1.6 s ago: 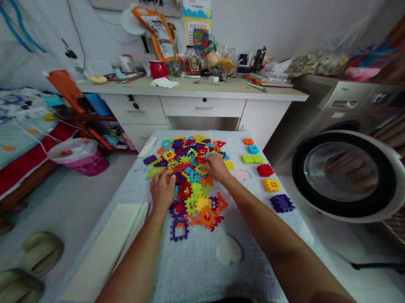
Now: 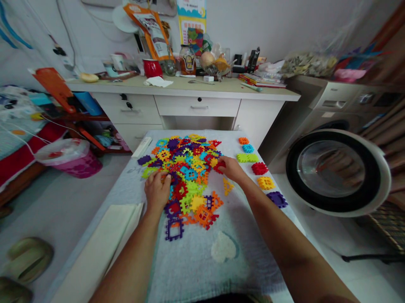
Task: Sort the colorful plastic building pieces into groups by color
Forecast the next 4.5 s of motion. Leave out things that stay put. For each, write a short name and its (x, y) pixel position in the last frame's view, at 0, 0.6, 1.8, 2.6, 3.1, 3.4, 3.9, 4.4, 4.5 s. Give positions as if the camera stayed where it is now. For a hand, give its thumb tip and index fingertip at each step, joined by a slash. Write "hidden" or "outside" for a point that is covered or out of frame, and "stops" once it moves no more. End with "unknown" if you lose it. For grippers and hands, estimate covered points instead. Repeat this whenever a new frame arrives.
red square building piece: (220, 166) (222, 172) (259, 166) stops
yellow square building piece: hidden hidden hidden (215, 163) (219, 169) (220, 171) (221, 170) (268, 181) (267, 181)
right hand: (220, 168)/(218, 166) (218, 177)/(224, 171) (261, 173)/(255, 162) (215, 168)/(215, 160) (221, 165)/(219, 170) (219, 173)/(220, 168) (222, 178)/(220, 168) (271, 186)/(266, 176) (270, 187)/(266, 178)

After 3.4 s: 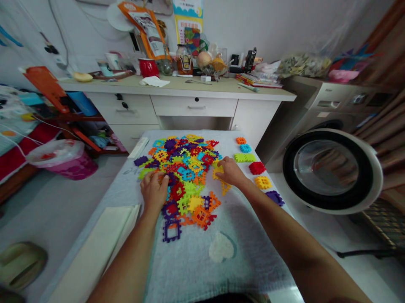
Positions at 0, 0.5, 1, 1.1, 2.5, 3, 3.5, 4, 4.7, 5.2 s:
yellow square building piece: (218, 171) (218, 170) (265, 180) stops
yellow square building piece: (218, 164) (218, 164) (218, 164) (218, 164) (218, 165) (217, 166) (216, 169) (212, 173) (213, 181) (217, 180)
right hand: (217, 174)/(217, 168) (219, 178)/(218, 168) (267, 185)/(263, 176) (267, 186)/(263, 177) (227, 169)/(225, 161) (218, 171)/(220, 160) (218, 172)/(220, 164) (206, 179)/(209, 162) (212, 183)/(210, 177) (216, 184)/(216, 176)

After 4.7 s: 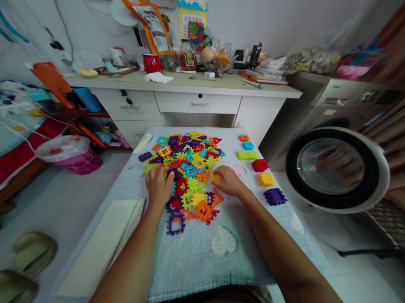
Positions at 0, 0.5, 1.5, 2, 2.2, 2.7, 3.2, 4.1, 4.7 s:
yellow square building piece: (216, 178) (220, 176) (267, 177) stops
yellow square building piece: (198, 199) (198, 199) (198, 199) (198, 199) (198, 199) (198, 199) (198, 199) (215, 181) (220, 175)
right hand: (215, 180)/(213, 174) (219, 181)/(219, 172) (271, 183)/(262, 173) unknown

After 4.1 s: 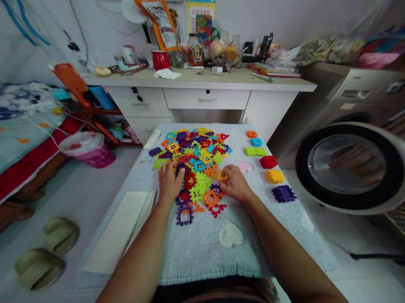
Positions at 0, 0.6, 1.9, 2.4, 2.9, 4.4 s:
yellow square building piece: (223, 176) (228, 171) (276, 175) stops
right hand: (222, 182)/(222, 178) (229, 177)/(225, 164) (284, 178)/(274, 165) (207, 213)/(206, 180) (207, 198)/(206, 183) (218, 181)/(215, 177)

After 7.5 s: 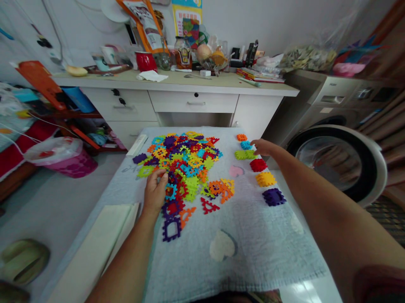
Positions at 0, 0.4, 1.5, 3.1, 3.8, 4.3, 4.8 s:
orange square building piece: (216, 188) (216, 188) (217, 175) (241, 135) stops
left hand: (166, 175)/(165, 171) (176, 181)/(168, 171) (184, 189)/(174, 169) (169, 174)/(166, 170) stops

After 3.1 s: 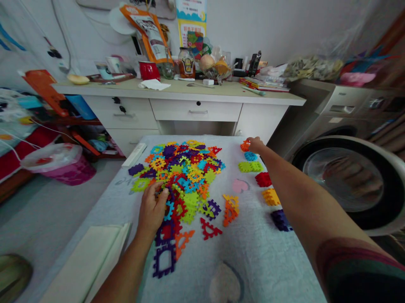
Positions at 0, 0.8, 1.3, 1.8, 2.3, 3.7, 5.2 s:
lime green square building piece: (209, 176) (209, 176) (209, 176) (209, 176) (209, 176) (230, 176) (257, 166)
right hand: (248, 150)/(246, 141) (243, 149)/(244, 143) (244, 148)/(252, 143) (244, 158)/(253, 150) (229, 158)/(229, 153) (234, 181)/(228, 170) (253, 162)/(248, 152)

